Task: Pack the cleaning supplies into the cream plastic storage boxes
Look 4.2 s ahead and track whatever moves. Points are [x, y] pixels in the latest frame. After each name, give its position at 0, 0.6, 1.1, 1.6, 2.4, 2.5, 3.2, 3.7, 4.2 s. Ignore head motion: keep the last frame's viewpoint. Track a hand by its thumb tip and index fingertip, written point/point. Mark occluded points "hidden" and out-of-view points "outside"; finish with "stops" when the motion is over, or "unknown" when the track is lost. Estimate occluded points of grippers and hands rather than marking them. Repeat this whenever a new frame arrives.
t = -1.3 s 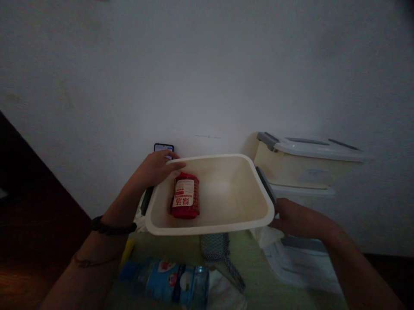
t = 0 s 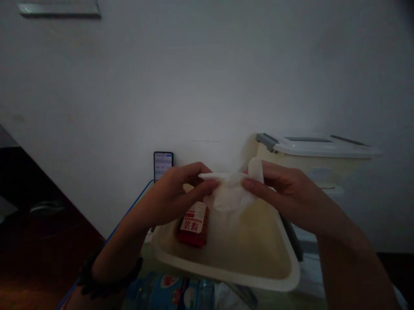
white rubber glove: [232, 191] [221, 199] [228, 205] [225, 203] [226, 198] [227, 204] [235, 209] [233, 219] [231, 220]
left hand: [217, 186]/[213, 190] [215, 183]/[220, 173] [220, 187]/[220, 182] [218, 194]/[214, 195] [217, 176]/[210, 173] [219, 183]/[213, 175] [214, 182]/[215, 185] [220, 201]/[211, 189] [219, 195]/[214, 194]
right hand: [243, 182]/[240, 192] [239, 197]/[231, 176] [237, 185]/[238, 190] [238, 183]/[239, 183] [242, 183]/[245, 185] [244, 184]/[248, 185] [258, 175]/[252, 181] [250, 186]/[252, 181] [252, 199]/[249, 193]

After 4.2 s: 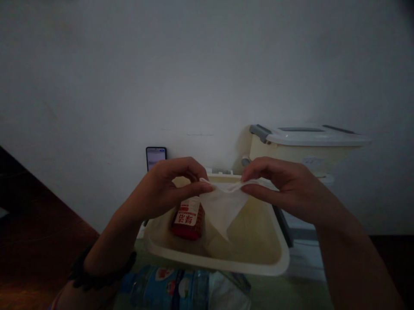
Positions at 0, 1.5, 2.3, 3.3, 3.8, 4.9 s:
white rubber glove: [223, 212] [219, 209] [218, 197] [229, 189] [234, 192] [219, 213]
left hand: [210, 187]/[205, 186] [205, 194]/[197, 192] [208, 171]/[200, 161] [229, 198]/[227, 167] [222, 213]/[214, 142] [216, 189]/[215, 183]
right hand: [244, 190]/[241, 184] [239, 187]/[241, 193] [251, 166]/[258, 154] [240, 171]/[249, 147] [251, 153]/[260, 145] [225, 200]/[227, 193]

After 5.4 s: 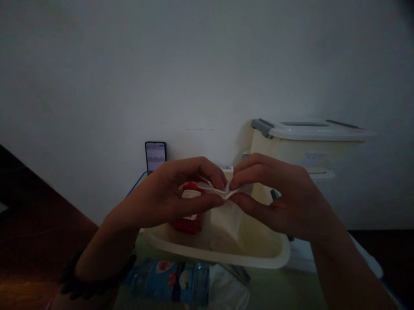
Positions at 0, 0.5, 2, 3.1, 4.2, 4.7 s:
white rubber glove: [226, 211] [228, 209] [225, 212] [224, 205] [221, 200] [220, 199]
left hand: [221, 204]/[225, 195] [210, 194]/[213, 182] [201, 190]/[213, 192] [210, 186]/[200, 188] [201, 173]/[197, 172] [202, 171]/[197, 167]
right hand: [233, 198]/[231, 195] [247, 194]/[255, 194] [246, 193]/[248, 193] [252, 182]/[253, 183] [249, 179]/[254, 176] [247, 178]/[254, 178]

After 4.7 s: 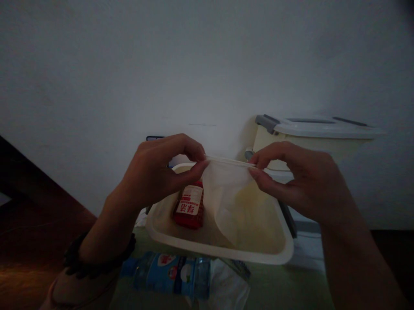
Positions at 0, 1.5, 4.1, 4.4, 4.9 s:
white rubber glove: [224, 194] [239, 186] [231, 164] [236, 170] [227, 170]
left hand: [205, 166]/[200, 161] [233, 218]/[234, 180] unknown
right hand: [252, 174]/[259, 173] [251, 165]/[255, 165] [296, 143]/[295, 144] [295, 143]/[293, 144] [292, 145]/[285, 141]

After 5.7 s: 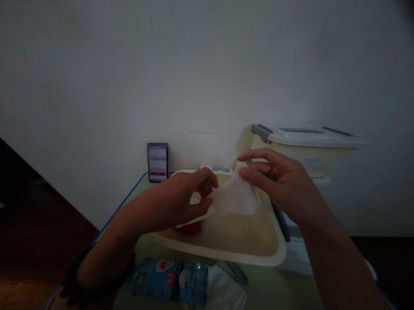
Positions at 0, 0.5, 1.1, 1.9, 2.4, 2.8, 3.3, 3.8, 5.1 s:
white rubber glove: [230, 195] [235, 181] [222, 186] [210, 188] [208, 185] [205, 186] [209, 181] [210, 179] [220, 190]
left hand: [211, 201]/[214, 195] [215, 202]/[219, 192] [204, 186]/[205, 193] [189, 188]/[194, 198] [180, 192]/[179, 193] [180, 182]/[178, 189] [177, 178]/[176, 183] [180, 178]/[178, 187] [226, 220]/[226, 194]
right hand: [240, 171]/[238, 163] [257, 165]/[260, 147] [267, 154]/[264, 151] [259, 161]/[252, 156] [260, 172]/[248, 163] [254, 175]/[252, 182] [257, 162]/[250, 163] [251, 170]/[253, 163] [241, 184]/[242, 154]

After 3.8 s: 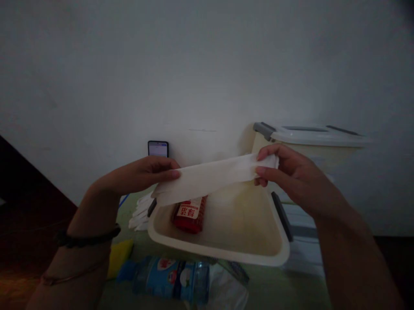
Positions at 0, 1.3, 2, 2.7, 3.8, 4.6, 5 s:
white rubber glove: [212, 177] [223, 188] [209, 211] [208, 205] [205, 196] [207, 202] [207, 202]
left hand: [182, 176]/[180, 185] [228, 218]/[229, 193] [215, 194]/[217, 188] [209, 189]/[209, 173] [191, 170]/[192, 165] [192, 181]/[186, 176] [192, 182]/[185, 179]
right hand: [254, 168]/[257, 161] [246, 182]/[246, 151] [225, 199]/[225, 175] [228, 189]/[230, 183] [236, 175]/[232, 171] [242, 181]/[237, 182] [236, 191]/[237, 188]

